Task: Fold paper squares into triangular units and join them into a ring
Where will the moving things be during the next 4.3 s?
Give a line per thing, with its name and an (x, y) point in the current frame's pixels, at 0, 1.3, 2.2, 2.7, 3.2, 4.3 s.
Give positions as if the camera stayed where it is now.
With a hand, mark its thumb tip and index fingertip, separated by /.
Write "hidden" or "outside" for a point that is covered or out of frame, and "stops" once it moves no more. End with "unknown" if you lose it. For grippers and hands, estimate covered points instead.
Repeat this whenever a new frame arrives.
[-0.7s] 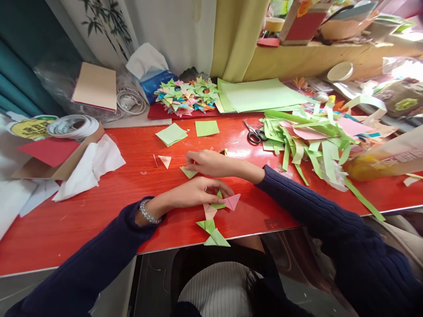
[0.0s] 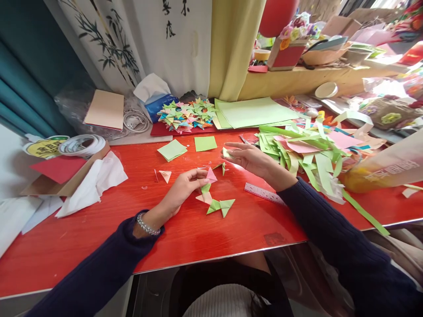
partial ring of green and pink paper units: (210, 194) (206, 189) (208, 174) (208, 173) (206, 173) (209, 175)
green triangular paper unit: (227, 154) (219, 161) (221, 163) (221, 164) (219, 172) (220, 163)
left hand: (212, 180)/(212, 176) (207, 173)/(206, 169) (206, 173)/(206, 169) (205, 173)/(203, 169) (204, 172)/(203, 169) (206, 175)/(204, 171)
right hand: (231, 153)/(226, 145) (215, 160)/(218, 159) (218, 166)/(217, 165) (218, 168)/(217, 167) (220, 170)/(214, 173) (216, 168)/(216, 163)

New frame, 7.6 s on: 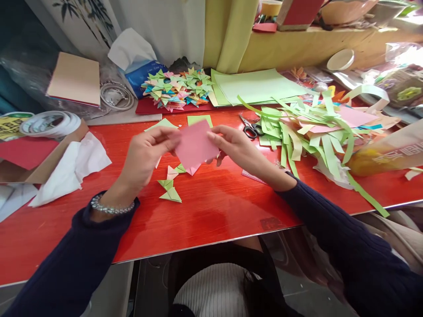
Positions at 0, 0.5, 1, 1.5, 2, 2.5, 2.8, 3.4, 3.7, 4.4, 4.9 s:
pink paper square: (195, 145) (188, 149) (199, 148) (196, 150) (192, 151) (191, 153) (193, 153) (195, 153) (196, 150) (201, 161) (189, 174)
left hand: (182, 139)/(180, 133) (180, 138)/(175, 131) (188, 157)/(194, 153) (196, 151)/(190, 150) (196, 151)/(190, 149) (197, 152)/(190, 145) (199, 152)/(194, 158) (201, 155)/(189, 167) (193, 148)/(184, 160) (192, 149)/(193, 140) (196, 155)/(198, 138)
right hand: (207, 134)/(207, 143) (200, 142)/(198, 153) (207, 148)/(208, 153) (196, 164)/(192, 147) (198, 155)/(193, 156) (198, 155)/(196, 159) (198, 154)/(199, 160) (201, 153)/(209, 162) (200, 158)/(217, 169) (201, 163)/(203, 165) (197, 158)/(197, 165)

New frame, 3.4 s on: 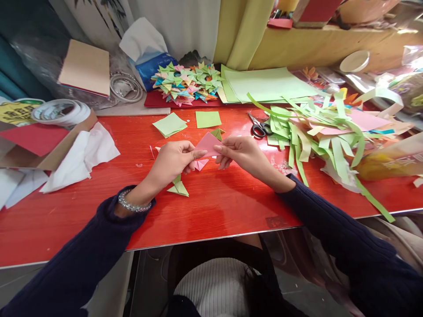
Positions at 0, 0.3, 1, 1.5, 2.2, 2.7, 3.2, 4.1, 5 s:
pink paper square: (209, 146) (209, 144) (214, 155) (202, 167) (210, 156) (211, 157) (214, 159) (219, 161) (216, 158)
left hand: (212, 150)/(198, 162) (204, 142)/(194, 154) (203, 143)/(204, 134) (207, 150)/(209, 133) (203, 143)/(198, 139) (206, 148)/(209, 144) (213, 153)/(211, 153) (218, 155)/(215, 158) (215, 151)/(211, 152)
right hand: (212, 147)/(218, 158) (210, 153)/(225, 165) (210, 158)/(211, 160) (209, 152)/(207, 159) (215, 144)/(218, 150) (215, 141)/(214, 147) (218, 140)/(215, 146) (216, 143)/(216, 149) (210, 153)/(216, 161)

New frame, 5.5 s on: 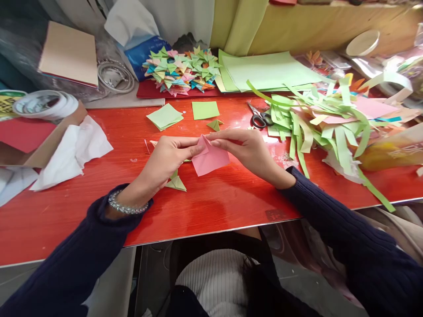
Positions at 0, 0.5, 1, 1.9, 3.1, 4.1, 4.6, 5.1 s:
pink paper square: (210, 157) (210, 160) (211, 165) (213, 171) (214, 135) (215, 157) (215, 162) (213, 162)
left hand: (213, 143)/(213, 141) (213, 151)/(207, 142) (213, 157)/(208, 163) (216, 154)/(213, 160) (211, 143)/(207, 144) (212, 147)/(213, 151) (215, 148)/(212, 159) (210, 146)/(208, 151)
right hand: (212, 144)/(204, 140) (211, 150)/(207, 150) (210, 158)/(220, 166) (209, 165)/(225, 167) (208, 144)/(206, 142) (210, 143)/(209, 155) (208, 155)/(210, 159) (209, 155)/(210, 152)

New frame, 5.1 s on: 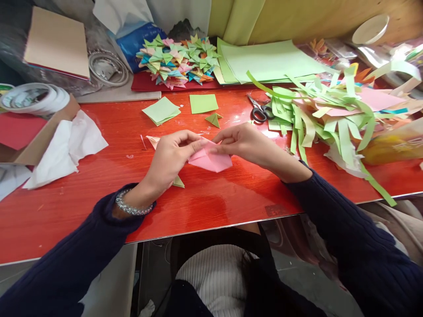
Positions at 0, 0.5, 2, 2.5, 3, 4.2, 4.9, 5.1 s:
pink paper square: (211, 158) (212, 132) (212, 146) (212, 148) (213, 153) (210, 152) (212, 146) (211, 147)
left hand: (208, 141)/(206, 146) (213, 141)/(203, 136) (204, 135)/(205, 128) (205, 137)/(206, 133) (210, 136)/(208, 140) (210, 139)/(209, 142) (213, 139)/(210, 140) (213, 139)/(207, 145)
right hand: (207, 150)/(208, 147) (206, 139)/(213, 149) (220, 133)/(207, 133) (214, 131)/(210, 136) (210, 139)/(211, 140) (208, 143)/(216, 158) (208, 139)/(220, 153) (211, 132)/(218, 150)

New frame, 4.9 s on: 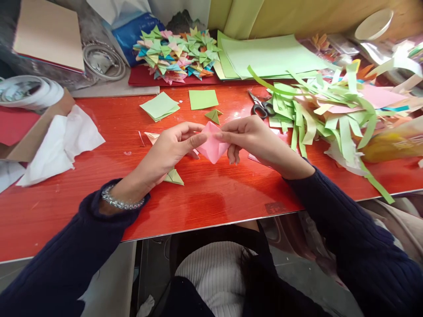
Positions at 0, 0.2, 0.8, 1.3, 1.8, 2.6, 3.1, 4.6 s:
pink paper square: (212, 143) (211, 144) (208, 135) (202, 135) (211, 139) (205, 139) (208, 134) (210, 136)
left hand: (213, 135)/(210, 137) (214, 136)/(207, 141) (200, 133)/(203, 127) (202, 138)/(201, 113) (208, 137)/(206, 137) (210, 138)/(200, 146) (201, 133)/(208, 124) (211, 140)/(203, 137)
right hand: (209, 136)/(221, 150) (211, 128)/(218, 146) (219, 131)/(209, 127) (208, 138)/(212, 144) (202, 149)/(203, 153) (207, 132)/(205, 146) (217, 126)/(210, 117) (211, 128)/(207, 143)

